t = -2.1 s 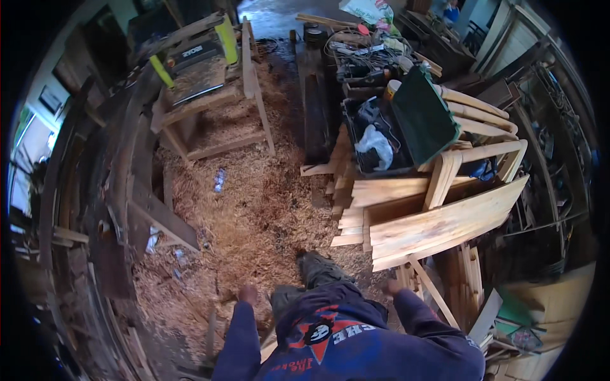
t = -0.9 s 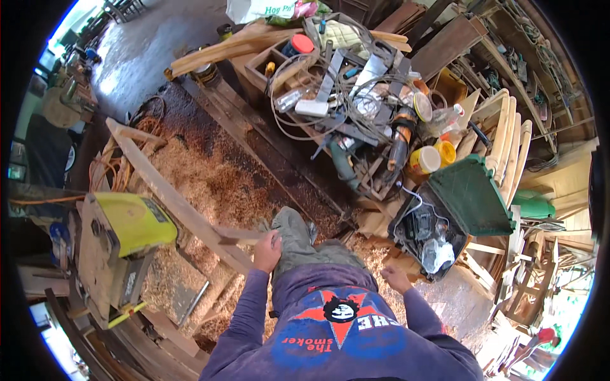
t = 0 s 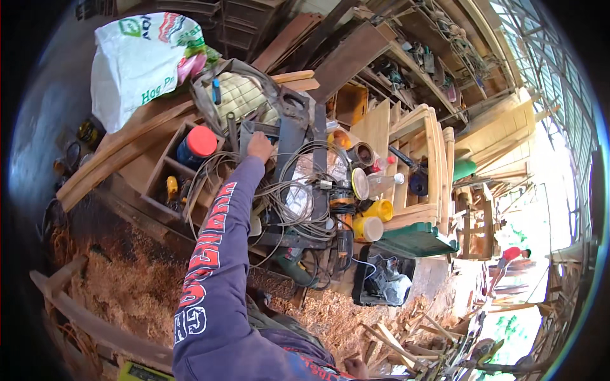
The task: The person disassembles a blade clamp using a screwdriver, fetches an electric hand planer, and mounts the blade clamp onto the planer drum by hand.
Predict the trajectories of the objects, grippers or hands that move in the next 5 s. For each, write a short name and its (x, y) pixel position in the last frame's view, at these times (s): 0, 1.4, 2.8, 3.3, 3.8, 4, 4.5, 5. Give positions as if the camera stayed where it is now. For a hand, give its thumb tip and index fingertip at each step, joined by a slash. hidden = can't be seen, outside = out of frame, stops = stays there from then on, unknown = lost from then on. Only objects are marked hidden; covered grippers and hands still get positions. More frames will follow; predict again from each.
Y-shaped metal socket wrench: hidden hidden (371, 346) (398, 379) (429, 370) (446, 351) (464, 313) (477, 306)
left hand: (264, 148)/(262, 147) (245, 114)/(246, 112) (375, 332)/(374, 331) (399, 373)/(395, 372) (411, 359)/(413, 356) (436, 328)/(434, 327) (439, 275)/(435, 273) (447, 271)/(444, 269)
right hand: (345, 358)/(347, 359) (317, 372)/(317, 372) (372, 350)/(382, 336) outside/(403, 378) (436, 365)/(434, 362) (449, 345)/(445, 345) (467, 309)/(462, 309) (479, 308)/(478, 306)

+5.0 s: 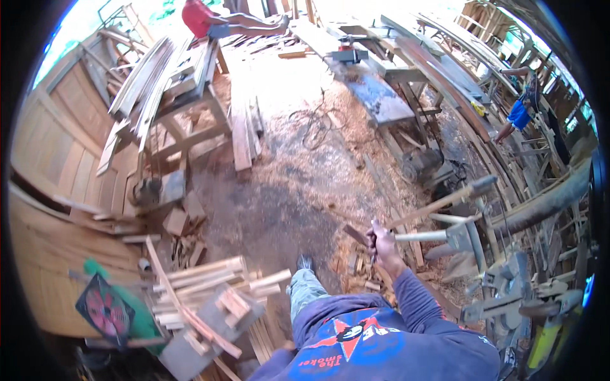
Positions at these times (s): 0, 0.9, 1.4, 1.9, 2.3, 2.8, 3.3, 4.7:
red electric hand planer: (348, 54) (348, 54) (349, 62) (332, 54) (281, 59) (210, 78) (194, 82) (187, 85)
Y-shaped metal socket wrench: (374, 242) (360, 76) (352, 75) (355, 56) (297, 49) (224, 63) (207, 69) (199, 77)
left hand: (288, 325)/(286, 330) (313, 52)/(312, 53) (349, 56)/(347, 59) (324, 46)/(325, 52) (271, 60)/(273, 63) (200, 85)/(203, 88) (184, 88)/(187, 90) (179, 91)/(184, 94)
right hand: (379, 220)/(372, 233) (368, 66)/(362, 70) (358, 71)/(353, 75) (351, 51)/(351, 59) (291, 47)/(289, 50) (217, 64)/(214, 68) (202, 70)/(200, 71) (195, 76)/(199, 79)

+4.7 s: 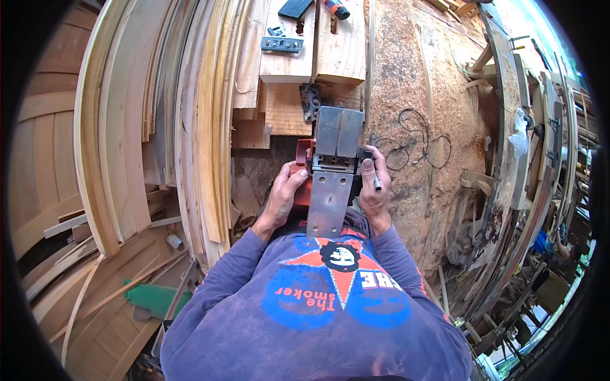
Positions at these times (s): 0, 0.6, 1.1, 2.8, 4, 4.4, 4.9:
Y-shaped metal socket wrench: (375, 175) (376, 175) (402, 174) (365, 177) (362, 176) stops
slotted steel planer blade: (282, 44) (282, 44) (281, 44) (331, 163) stops
left hand: (303, 171)/(308, 166) (276, 126)/(262, 107) (275, 42)/(255, 41) (317, 160)/(312, 160) (307, 164)/(305, 155) (310, 169)/(310, 161) (309, 160)/(304, 153)
right hand: (365, 159)/(363, 149) (367, 164)/(367, 144) (399, 162)/(390, 153) (351, 172)/(353, 166) (349, 169)/(349, 162) stops

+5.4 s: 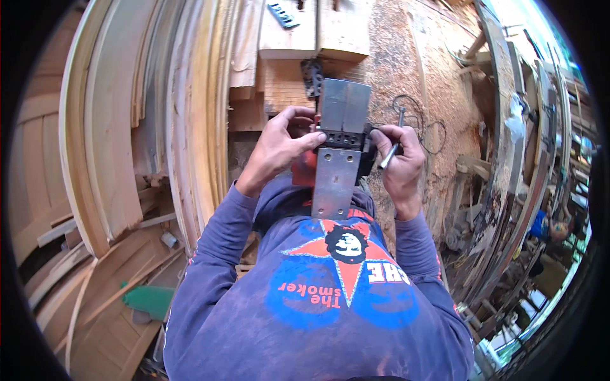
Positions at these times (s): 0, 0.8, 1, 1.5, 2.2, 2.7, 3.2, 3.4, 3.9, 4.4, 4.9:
Y-shaped metal socket wrench: (396, 144) (385, 163) (385, 164) (386, 162) (387, 164) (386, 161) (385, 151) (386, 153) (418, 143) (414, 159) (418, 169)
left hand: (326, 141)/(317, 117) (323, 141)/(314, 114) (322, 141)/(314, 114) (321, 139)/(314, 115) (320, 141)/(314, 115) (322, 134)/(314, 117) (324, 135)/(315, 116) (323, 138)/(316, 119) (275, 11)/outside outside outside
right hand: (374, 137)/(380, 134) (370, 142)/(372, 126) (369, 143)/(372, 126) (372, 141)/(372, 127) (371, 143)/(372, 127) (371, 138)/(370, 127) (357, 140)/(368, 124) (360, 139)/(374, 122) (409, 130)/(403, 134) (406, 149)/(401, 149) (408, 154)/(403, 153)

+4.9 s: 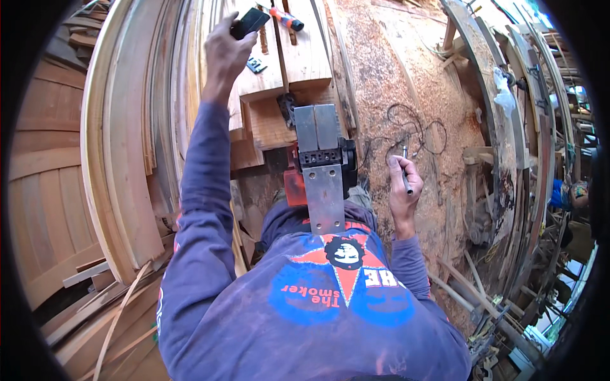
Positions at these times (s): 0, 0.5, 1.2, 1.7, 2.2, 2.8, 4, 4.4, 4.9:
Y-shaped metal socket wrench: (405, 171) (380, 164) (381, 157) (388, 162) (376, 156) (351, 138) (324, 60) (319, 53) (297, 51)
black three-hole clamp plate: (287, 110) (287, 110) (288, 112) (284, 114) (275, 128) (302, 137) (277, 124) (265, 127) (265, 127)
dark rectangular sharpening stone: (250, 23) (216, 75) (215, 83) stops
left hand: (252, 35)/(237, 18) (222, 76)/(209, 72) (293, 114)/(285, 118) (280, 117)/(280, 119) (264, 127)/(268, 127) (299, 140)/(308, 125) (269, 125)/(274, 113) (256, 131)/(260, 119) (259, 130)/(262, 117)
right hand: (392, 159)/(388, 160) (366, 152)/(364, 151) (367, 150)/(370, 141) (373, 156)/(375, 148) (357, 147)/(358, 137) (322, 131)/(320, 120) (306, 59)/(309, 59) (311, 56)/(309, 46) (304, 50)/(306, 38)

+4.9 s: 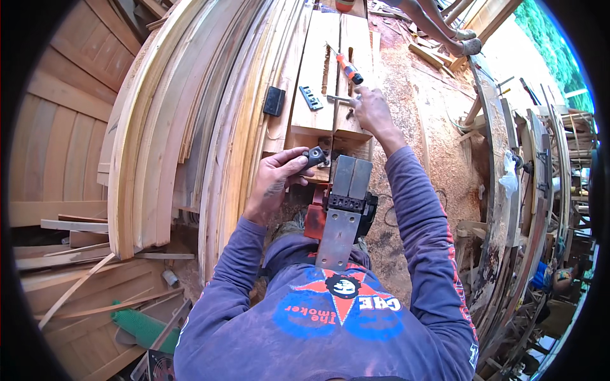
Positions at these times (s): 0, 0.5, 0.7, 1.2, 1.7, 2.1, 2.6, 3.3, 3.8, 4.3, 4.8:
black three-hole clamp plate: (309, 159) (320, 171) (318, 175) (318, 179) (322, 177) (317, 165) (359, 207) (370, 199) (374, 198) (378, 192) (376, 184)
dark rectangular sharpening stone: (274, 101) (274, 101) (274, 101) (274, 101) (274, 101) (274, 101) (274, 101) (271, 104) (266, 94) (311, 117) (314, 117)
left hand: (303, 159)/(307, 149) (326, 174)/(330, 162) (326, 181)/(332, 165) (323, 193)/(331, 170) (326, 183)/(322, 147) (316, 171)/(307, 146) (315, 184)/(309, 169) (270, 127)/(266, 99) (279, 114)/(263, 83) (319, 137)/(301, 106) (309, 94)/(300, 86)
right hand: (356, 101)/(360, 91) (337, 172)/(329, 163) (333, 176)/(328, 168) (322, 178)/(317, 165) (328, 173)/(333, 166) (416, 166)/(408, 177) (378, 215)/(374, 212) (384, 205)/(380, 205) (389, 205)/(383, 205) (392, 198)/(387, 198) (392, 193)/(386, 193)

